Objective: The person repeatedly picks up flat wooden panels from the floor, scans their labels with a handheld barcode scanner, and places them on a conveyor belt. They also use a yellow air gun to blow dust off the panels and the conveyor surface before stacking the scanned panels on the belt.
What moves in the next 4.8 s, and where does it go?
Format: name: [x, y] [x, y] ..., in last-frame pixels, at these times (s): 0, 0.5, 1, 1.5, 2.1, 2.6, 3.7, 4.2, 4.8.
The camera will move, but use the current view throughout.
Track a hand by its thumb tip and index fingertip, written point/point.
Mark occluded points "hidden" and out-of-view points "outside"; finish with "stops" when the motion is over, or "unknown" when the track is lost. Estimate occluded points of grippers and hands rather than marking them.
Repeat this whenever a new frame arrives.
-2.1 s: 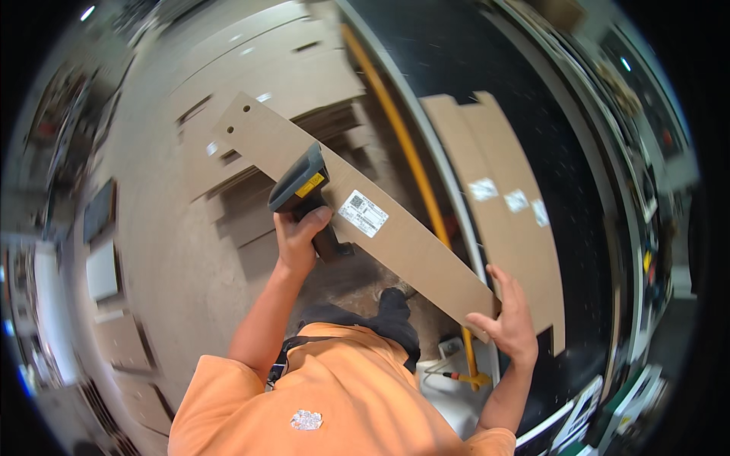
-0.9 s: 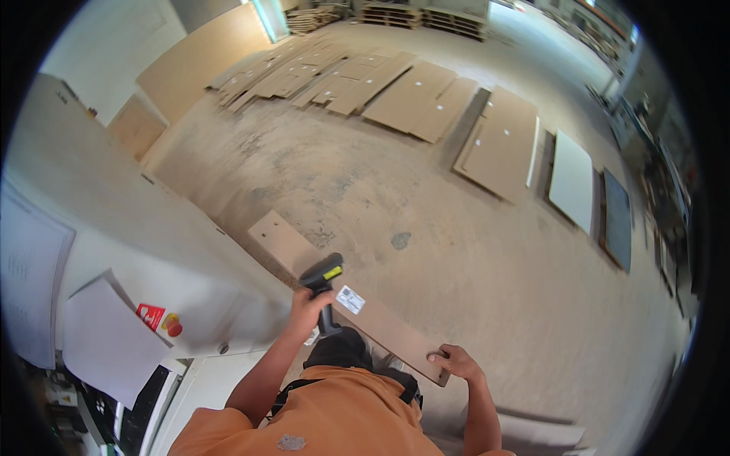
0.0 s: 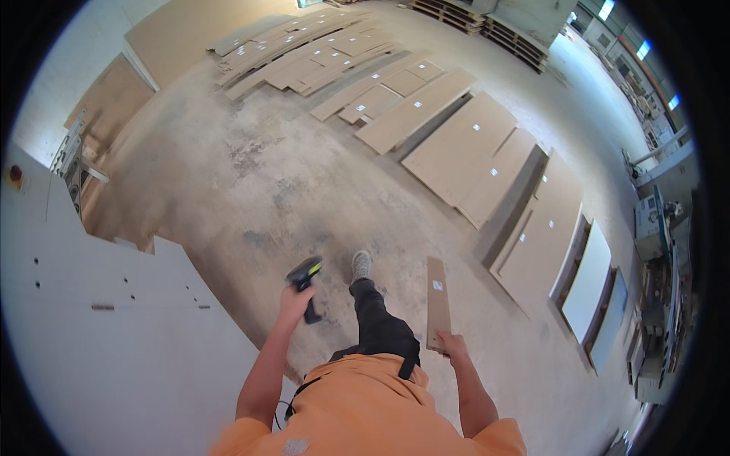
black handheld barcode scanner: [305, 279] [222, 282] [191, 121] [194, 120] [193, 76] [224, 41] [209, 215] [318, 414] outside
short wooden panel with holes and label: [438, 299] [389, 174] [304, 100] [290, 61] [298, 45] [298, 45] hidden hidden hidden
left hand: [314, 289]/[309, 291] [228, 281]/[228, 290] [195, 121]/[192, 128] [200, 117]/[196, 124] [197, 73]/[192, 78] [222, 42]/[222, 45] [198, 195]/[202, 214] [307, 395]/[308, 405] outside
right hand: [439, 330]/[438, 342] [389, 176]/[392, 188] [302, 85]/[303, 92] [284, 54]/[283, 60] [264, 62]/[268, 64] [260, 69]/[259, 74] [308, 126]/[302, 130] [446, 304]/[435, 299] outside

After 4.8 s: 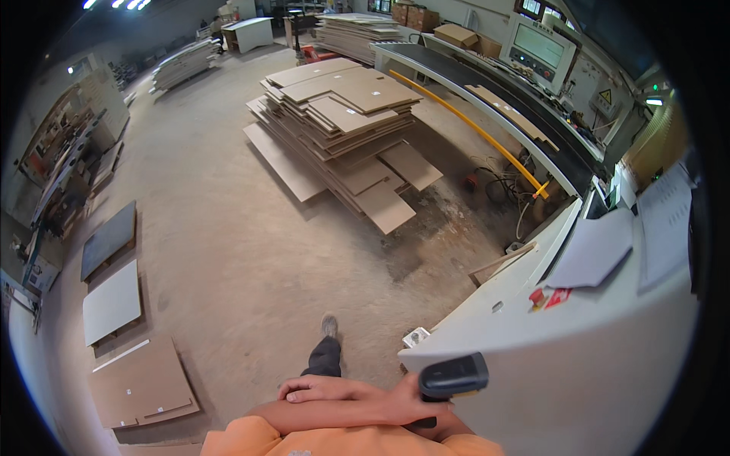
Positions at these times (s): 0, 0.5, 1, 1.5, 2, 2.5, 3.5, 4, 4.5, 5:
black handheld barcode scanner: [451, 380] [478, 207] [483, 140] [494, 139] [507, 132] [501, 122] [514, 113] [513, 121] stops
yellow air blow gun: [541, 192] [541, 192] [541, 192] [541, 192] [541, 192] [541, 192] [552, 188] [521, 106] [529, 131] [551, 142]
left hand: [448, 409]/[456, 385] [466, 216]/[468, 219] [480, 145]/[480, 146] [486, 142]/[486, 143] [496, 133]/[501, 134] [498, 122]/[497, 124] [516, 114]/[513, 118] [515, 121]/[511, 124] stops
right hand: [288, 399]/[283, 402] [408, 194]/[402, 204] [427, 158]/[427, 162] [454, 146]/[454, 145] [482, 134]/[481, 138] [516, 201]/[517, 207] [552, 201]/[552, 205] [522, 117]/[519, 121] [525, 140]/[520, 144] [549, 158]/[544, 161]

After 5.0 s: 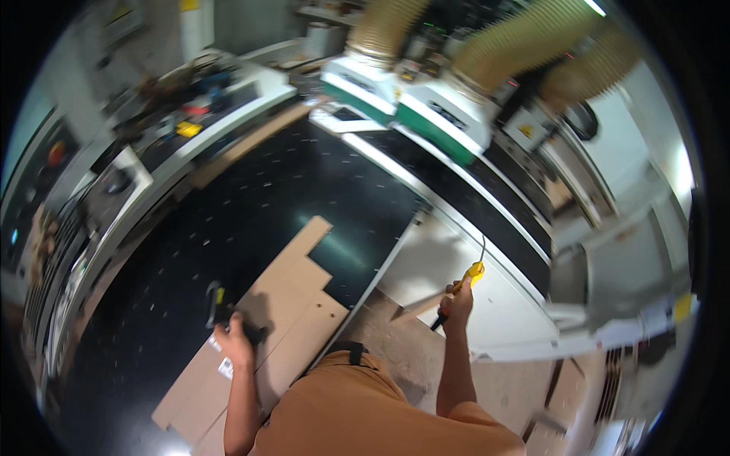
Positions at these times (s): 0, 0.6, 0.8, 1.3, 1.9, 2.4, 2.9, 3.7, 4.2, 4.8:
yellow air blow gun: [471, 276] [335, 390] [330, 392] [347, 381] [395, 278] [391, 229] [357, 219] hidden hidden [361, 227]
left hand: [236, 314]/[232, 309] [231, 325]/[230, 323] [235, 325]/[233, 325] [236, 326]/[232, 324] [233, 318]/[227, 311] [233, 316]/[229, 308] [232, 315]/[228, 309] [236, 321]/[232, 322] stops
right hand: [469, 281]/[454, 286] [367, 347]/[373, 357] [351, 350]/[359, 358] [375, 346]/[384, 346] [404, 280]/[395, 301] [387, 241]/[378, 252] [348, 232]/[361, 237] [366, 233]/[357, 243] [367, 232]/[359, 242] [363, 226]/[362, 239]

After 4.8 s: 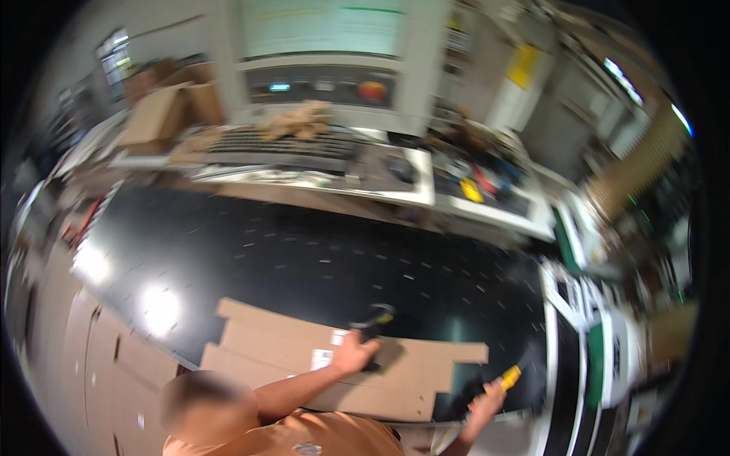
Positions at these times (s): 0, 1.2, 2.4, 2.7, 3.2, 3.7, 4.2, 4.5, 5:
black handheld barcode scanner: [374, 324] [373, 322] [380, 338] [370, 319] [366, 320] [367, 320] [354, 336] [302, 367] [289, 360]
long wooden panel with holes and label: [501, 271] [501, 271] [501, 271] [501, 271] [501, 271] [451, 243] [434, 348] [372, 388] [374, 387]
narrow wooden strip with label: [343, 337] [343, 337] [343, 337] [343, 337] [343, 337] [343, 337] [354, 335] [360, 334] [450, 263]
left hand: [379, 343]/[371, 338] [381, 338]/[378, 332] [382, 352]/[374, 347] [373, 341]/[366, 336] [375, 336]/[371, 331] [377, 337]/[372, 333] [366, 354]/[361, 346] [319, 376]/[312, 361] [302, 370]/[298, 364]
right hand: [503, 379]/[492, 386] [502, 384]/[489, 388] [457, 390]/[451, 394] [455, 410]/[460, 409] [480, 312]/[491, 298] [422, 258]/[431, 237] [397, 358]/[394, 339] [377, 358]/[376, 321] [464, 273]/[466, 257]

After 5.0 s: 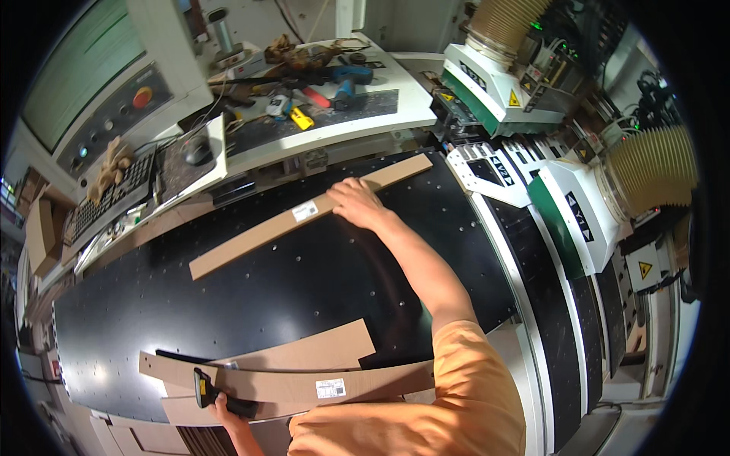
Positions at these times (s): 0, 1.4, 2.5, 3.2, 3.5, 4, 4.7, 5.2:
black handheld barcode scanner: [208, 390] [205, 391] [204, 389] [203, 396] outside hidden hidden outside
long wooden panel with holes and label: [285, 388] [279, 384] [280, 385] [251, 416] outside hidden hidden hidden
narrow wooden strip with label: [316, 206] [346, 156] [347, 154] [345, 167] [345, 167] hidden hidden hidden
left hand: [221, 395]/[219, 387] [217, 394]/[216, 391] [218, 397]/[216, 392] [219, 401]/[217, 394] outside unknown
right hand: [336, 210]/[330, 192] [376, 158]/[378, 143] [356, 165]/[362, 156] [356, 177]/[356, 171] [315, 395]/[288, 366] outside unknown

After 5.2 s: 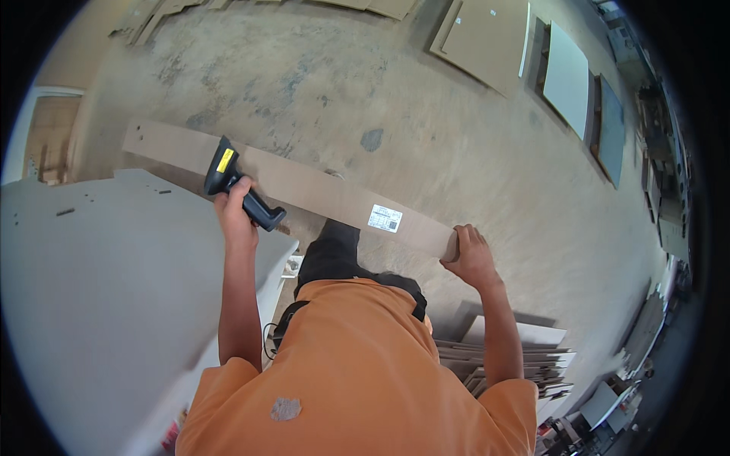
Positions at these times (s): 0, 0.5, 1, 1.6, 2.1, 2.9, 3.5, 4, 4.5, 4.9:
black handheld barcode scanner: [227, 174] [182, 40] [103, 48] outside [89, 31] [82, 34] hidden hidden [95, 26] [109, 41]
long wooden panel with holes and label: [303, 188] [224, 60] [145, 29] outside outside outside outside outside hidden hidden
left hand: [245, 180]/[251, 184] [191, 37]/[192, 42] [110, 40]/[112, 47] outside [92, 27]/[94, 29] [84, 31]/[84, 34] [91, 32]/[89, 37] [93, 33]/[91, 37] [96, 22]/[100, 22] [109, 34]/[117, 34]
right hand: [448, 262]/[458, 234] [366, 80]/[368, 53] outside outside outside outside outside [133, 4]/[139, 0] outside [99, 37]/[100, 39]

